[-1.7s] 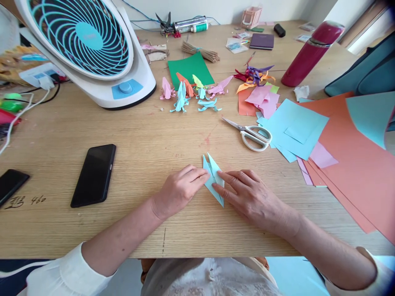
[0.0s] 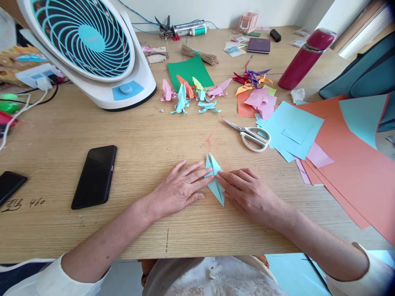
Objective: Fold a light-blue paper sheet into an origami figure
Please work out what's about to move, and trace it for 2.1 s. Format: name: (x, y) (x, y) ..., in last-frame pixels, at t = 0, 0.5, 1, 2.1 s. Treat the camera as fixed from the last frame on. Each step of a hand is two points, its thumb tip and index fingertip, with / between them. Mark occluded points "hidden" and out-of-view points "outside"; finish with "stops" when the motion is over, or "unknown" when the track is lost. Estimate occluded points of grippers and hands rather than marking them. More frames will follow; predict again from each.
left hand: (202, 195)/(215, 179) (198, 194)/(210, 181) (196, 189)/(208, 181) (210, 185)/(213, 165)

